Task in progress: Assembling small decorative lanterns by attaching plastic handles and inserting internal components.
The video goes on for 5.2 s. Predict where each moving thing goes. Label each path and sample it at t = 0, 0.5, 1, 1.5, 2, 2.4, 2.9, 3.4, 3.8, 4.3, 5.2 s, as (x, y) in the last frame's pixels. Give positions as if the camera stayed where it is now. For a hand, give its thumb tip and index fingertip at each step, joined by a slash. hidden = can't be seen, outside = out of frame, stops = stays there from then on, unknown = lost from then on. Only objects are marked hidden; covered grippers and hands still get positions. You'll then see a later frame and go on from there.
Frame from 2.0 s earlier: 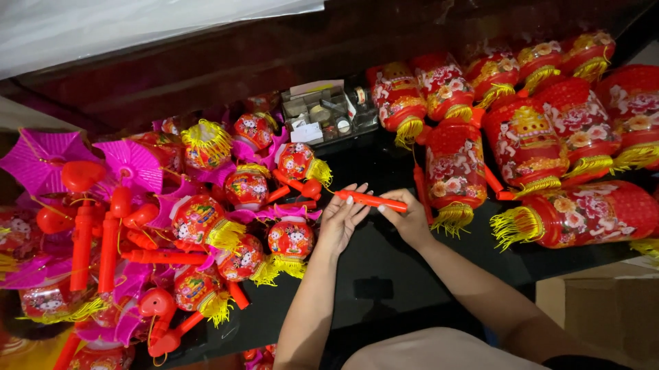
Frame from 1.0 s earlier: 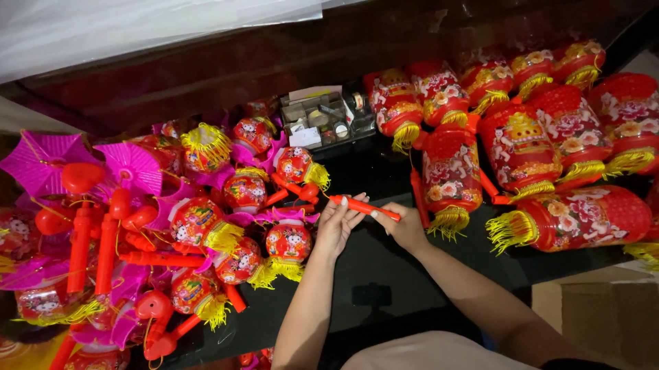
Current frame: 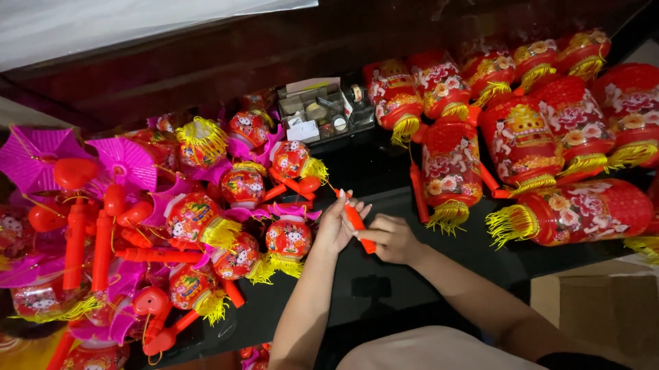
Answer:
red plastic lantern handle: (356, 222) (367, 212) (378, 196) (408, 190) (359, 208) (359, 205) (360, 191) (382, 209) (363, 216) (358, 215) (355, 207)
pair of blue and white batteries: hidden (353, 204) (365, 221) (362, 220) (355, 214) (360, 207) (366, 198) (372, 190) stops
left hand: (343, 193)/(352, 194) (349, 193)/(360, 192) (365, 200)/(373, 211) (362, 201)/(373, 208) (348, 191)/(360, 188) (346, 194)/(357, 186) (339, 192)/(347, 193) (344, 194)/(351, 187) (333, 191)/(339, 186) (333, 194)/(336, 185) (337, 195)/(334, 182)
right hand: (371, 234)/(356, 235) (365, 217)/(364, 206) (380, 189)/(370, 180) (409, 181)/(397, 182) (347, 220)/(351, 197) (357, 214)/(354, 195) (367, 201)/(365, 169) (369, 211)/(368, 193) (359, 217)/(355, 217) (354, 223)/(348, 215) (361, 211)/(366, 212)

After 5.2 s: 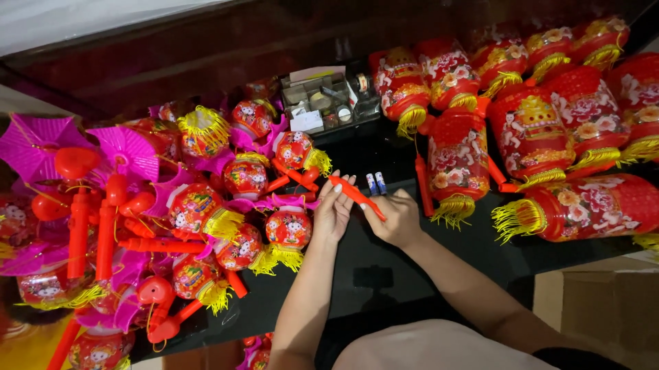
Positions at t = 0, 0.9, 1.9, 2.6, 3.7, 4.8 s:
red plastic lantern handle: (358, 198) (358, 196) (364, 199) (367, 206) (387, 217) (389, 231)
small round red lantern with magenta top: (288, 228) (288, 228) (288, 228) (299, 229) (337, 231) (346, 244)
left hand: (341, 187)/(338, 173) (347, 189)/(341, 175) (357, 198)/(351, 179) (324, 238)/(285, 200) (315, 222)/(340, 221) (356, 265)/(333, 227)
right hand: (365, 203)/(370, 204) (359, 208)/(363, 197) (361, 207)/(360, 200) (372, 206)/(361, 211) (387, 202)/(375, 216) (381, 233)/(372, 212)

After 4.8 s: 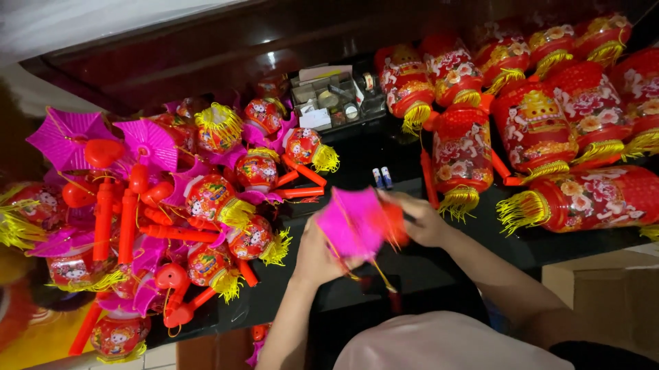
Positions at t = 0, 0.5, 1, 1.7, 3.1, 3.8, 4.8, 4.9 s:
red plastic lantern handle: (394, 218) (383, 215) (380, 209) (278, 303) hidden hidden hidden hidden
small round red lantern with magenta top: (353, 226) (320, 226) (319, 222) (264, 341) (272, 355) stops
small round red lantern with magenta top: (302, 146) (302, 146) (302, 146) (302, 146) (299, 141) (317, 123) (354, 210) (346, 214)
red plastic lantern handle: hidden hidden hidden hidden hidden hidden (367, 219) (381, 219)
left hand: (363, 249)/(341, 212) (315, 232)/(297, 236) (337, 220)/(297, 205) (277, 347)/(236, 348) (325, 202)/(304, 182) (330, 185)/(290, 172) (358, 201)/(365, 183) (378, 207)/(378, 188)
right hand: (387, 220)/(379, 200) (378, 205)/(372, 208) (377, 208)/(365, 201) (286, 313)/(266, 291) (295, 159)/(296, 122) (305, 145)/(318, 105) (378, 206)/(367, 185) (381, 203)/(372, 182)

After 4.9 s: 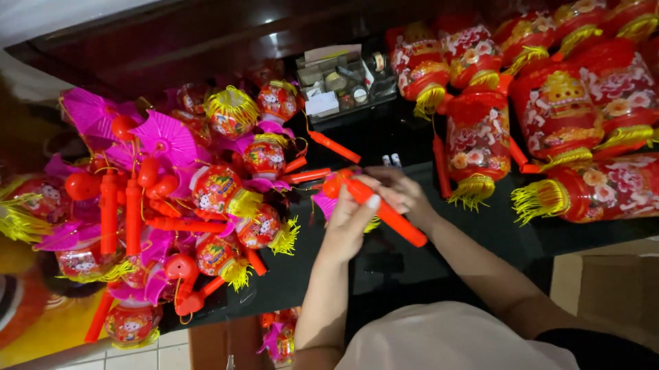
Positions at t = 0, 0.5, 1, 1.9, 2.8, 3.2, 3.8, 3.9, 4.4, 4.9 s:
small round red lantern with magenta top: (350, 206) (369, 206) (374, 236) (344, 211) (345, 204) (343, 206) (342, 207) (341, 204) stops
red plastic lantern handle: (386, 213) (421, 210) (403, 171) (384, 186) (388, 196) (384, 201) (382, 195) (382, 191) (386, 201) (385, 189)
left hand: (383, 201)/(383, 181) (354, 285)/(360, 225) (340, 230)/(373, 203) (330, 210)/(342, 187) (333, 206)/(344, 178) (332, 207)/(343, 188) (325, 205)/(338, 182) (327, 207)/(336, 179) (329, 204)/(332, 182) (329, 201)/(335, 181)
right hand: (386, 194)/(377, 172) (418, 227)/(416, 198) (400, 174)/(399, 162) (384, 179)/(372, 177) (380, 185)/(369, 185) (380, 190)/(371, 186) (380, 181)/(369, 177) (378, 184)/(368, 177) (378, 195)/(372, 191) (379, 184)/(372, 184)

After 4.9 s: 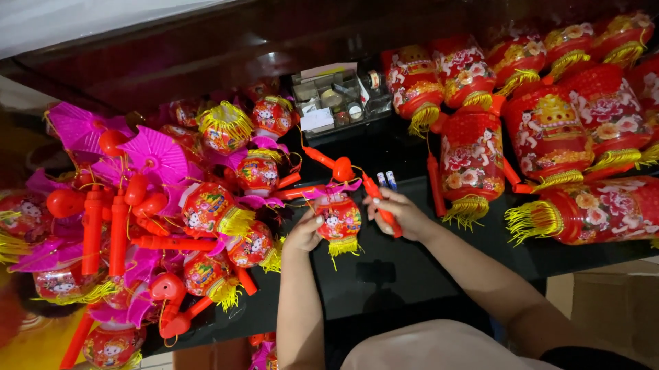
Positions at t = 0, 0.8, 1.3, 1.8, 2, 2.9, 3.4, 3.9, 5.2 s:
small round red lantern with magenta top: (338, 217) (333, 211) (333, 212) (334, 210) (339, 213) (347, 212) (351, 213) (350, 209) (307, 221)
left hand: (324, 217)/(330, 196) (320, 211)/(325, 191) (319, 211)/(323, 190) (318, 209)/(323, 186) (324, 214)/(327, 187) (340, 226)/(334, 189) (348, 228)/(343, 192) (341, 220)/(341, 190) (327, 222)/(295, 210)
right hand: (375, 201)/(368, 201) (374, 199)/(365, 199) (374, 198)/(367, 192) (371, 202)/(365, 201) (368, 210)/(362, 200) (368, 218)/(362, 200) (369, 221)/(363, 203) (370, 214)/(364, 196) (376, 196)/(365, 188)

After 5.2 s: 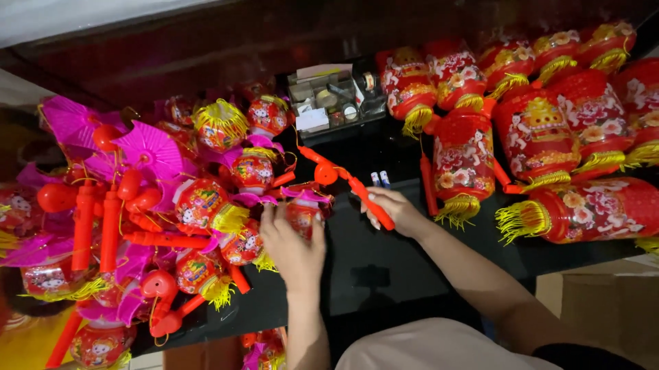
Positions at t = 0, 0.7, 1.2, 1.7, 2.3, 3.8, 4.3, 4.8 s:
red plastic lantern handle: (372, 203) (373, 198) (358, 190) (360, 196) (362, 194) (358, 197) (357, 198) (365, 201)
left hand: (321, 220)/(290, 208) (352, 190)/(363, 174) (343, 184)/(345, 175) (341, 182)/(342, 176) (339, 181)/(342, 176) (329, 178)/(341, 181) (332, 178)/(339, 184) (333, 182)/(336, 188)
right hand: (370, 196)/(360, 188) (375, 197)/(364, 190) (369, 200)/(367, 191) (366, 212)/(370, 200) (364, 204)/(367, 197) (368, 208)/(374, 209) (362, 210)/(368, 204) (371, 210)/(372, 198)

